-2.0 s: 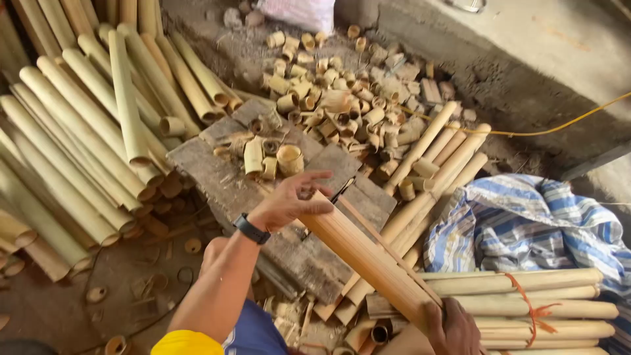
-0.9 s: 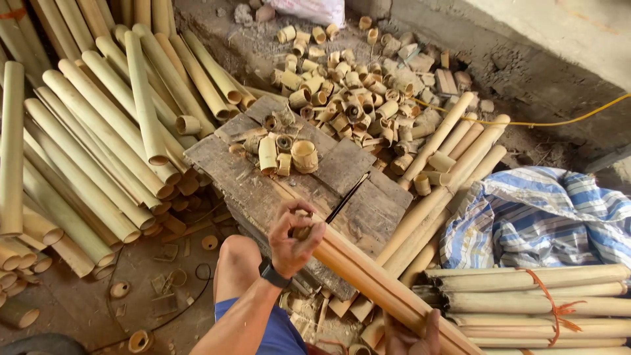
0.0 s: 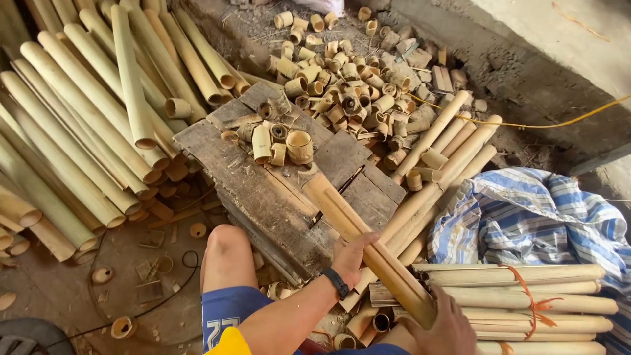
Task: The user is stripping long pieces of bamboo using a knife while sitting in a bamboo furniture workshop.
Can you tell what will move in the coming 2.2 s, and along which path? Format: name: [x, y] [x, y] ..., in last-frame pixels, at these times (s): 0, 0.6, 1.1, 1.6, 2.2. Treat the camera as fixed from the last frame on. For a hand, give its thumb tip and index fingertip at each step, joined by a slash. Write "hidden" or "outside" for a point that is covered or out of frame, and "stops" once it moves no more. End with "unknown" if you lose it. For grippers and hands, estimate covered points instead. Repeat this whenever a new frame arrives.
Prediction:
tan bamboo tube: [377, 256] [381, 263] [387, 266] [379, 263] [383, 254]
left hand: [377, 237]/[372, 235] [364, 271]/[376, 239] [364, 269]/[377, 237] [371, 275]/[378, 242] [373, 265]/[386, 233]
right hand: [404, 319]/[434, 282] [410, 309]/[429, 281] [415, 313]/[433, 284] [418, 315]/[442, 301] [422, 306]/[446, 304]

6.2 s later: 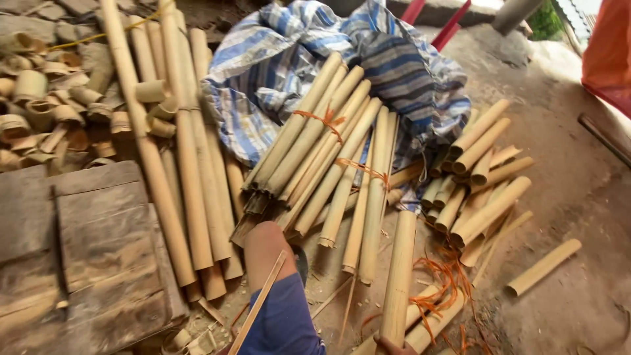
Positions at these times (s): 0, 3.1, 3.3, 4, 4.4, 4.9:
tan bamboo tube: [398, 279] [493, 276] stops
long greenish bamboo tube with a dark end: hidden hidden hidden outside outside [73, 353]
long pale bamboo measuring strip: hidden hidden [239, 353] outside stops
short brown bamboo measuring strip: hidden hidden hidden [236, 284] outside [119, 329]

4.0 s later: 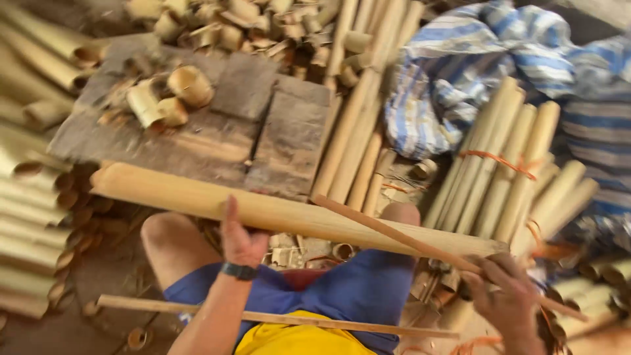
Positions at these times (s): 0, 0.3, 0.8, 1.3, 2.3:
long greenish bamboo tube with a dark end: [296, 215] [345, 228] [319, 220] [372, 197] [375, 183]
short brown bamboo measuring strip: [444, 256] [293, 215] [345, 226] [367, 186] hidden
left hand: [229, 199]/[248, 192] [220, 211]/[235, 191] [245, 196]/[248, 191] [333, 206]/[334, 175] [336, 194]/[342, 161]
right hand: [456, 283]/[472, 258] [342, 235]/[343, 215] [356, 237]/[369, 210] [406, 230]/[417, 198] [439, 223]/[455, 194]

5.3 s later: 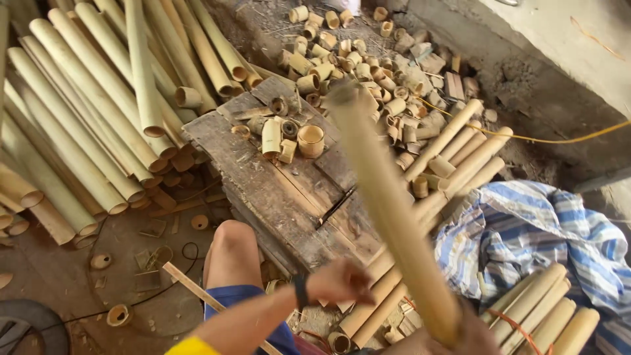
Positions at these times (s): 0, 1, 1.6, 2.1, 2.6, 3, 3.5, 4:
long greenish bamboo tube with a dark end: [399, 222] [368, 254] [379, 263] [380, 251] [390, 244] [389, 247] [386, 250] [398, 299]
short brown bamboo measuring strip: hidden [386, 262] [406, 270] [412, 264] hidden hidden hidden [405, 290]
left hand: [374, 302]/[354, 297] [365, 241]/[376, 225] [355, 258]/[348, 256] [366, 262]/[382, 232] [372, 249]/[387, 223] [377, 250]/[388, 222] [370, 250]/[384, 226] [312, 216]/[292, 199]
right hand: outside/[429, 309] [429, 345]/[406, 316] [387, 294]/[403, 266] [391, 287]/[405, 257] [414, 290]/[438, 264] [419, 298]/[442, 282] [415, 297]/[436, 292] [420, 335]/[442, 314]

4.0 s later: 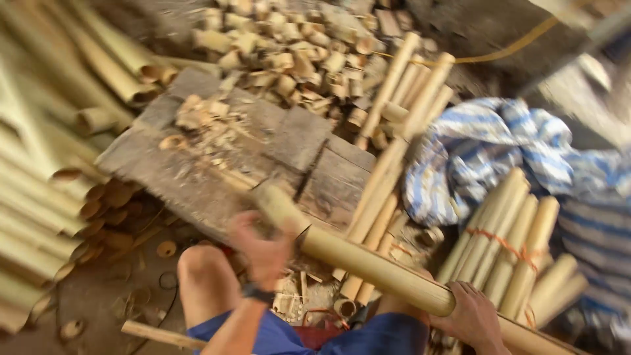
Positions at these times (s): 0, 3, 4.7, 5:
thick greenish bamboo tube: hidden outside [402, 305] [396, 279]
short brown bamboo measuring strip: [404, 269] outside [410, 302] [421, 282]
left hand: [293, 226]/[266, 214] outside [291, 270]/[290, 245] [351, 287]/[326, 257]
right hand: [428, 309]/[444, 283] outside [424, 334]/[441, 301] [429, 328]/[448, 282]

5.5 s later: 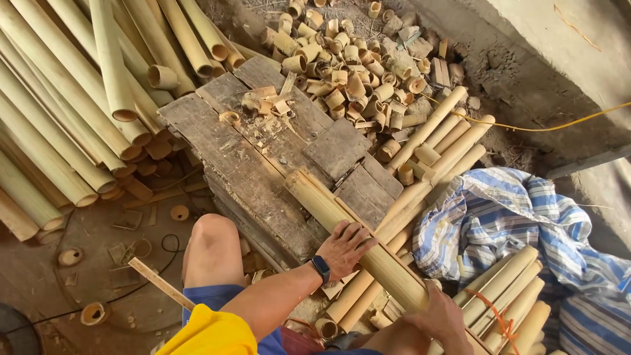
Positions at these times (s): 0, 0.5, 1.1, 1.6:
thick greenish bamboo tube: [385, 264] [391, 250] [397, 251] [396, 252]
short brown bamboo measuring strip: [406, 268] [426, 261] hidden hidden
left hand: [353, 256]/[375, 238] [366, 250]/[377, 226] [374, 241]/[393, 220] [369, 248]/[391, 220]
right hand: [406, 317]/[428, 285] [444, 326]/[469, 297] [460, 330]/[481, 299] [457, 322]/[477, 294]

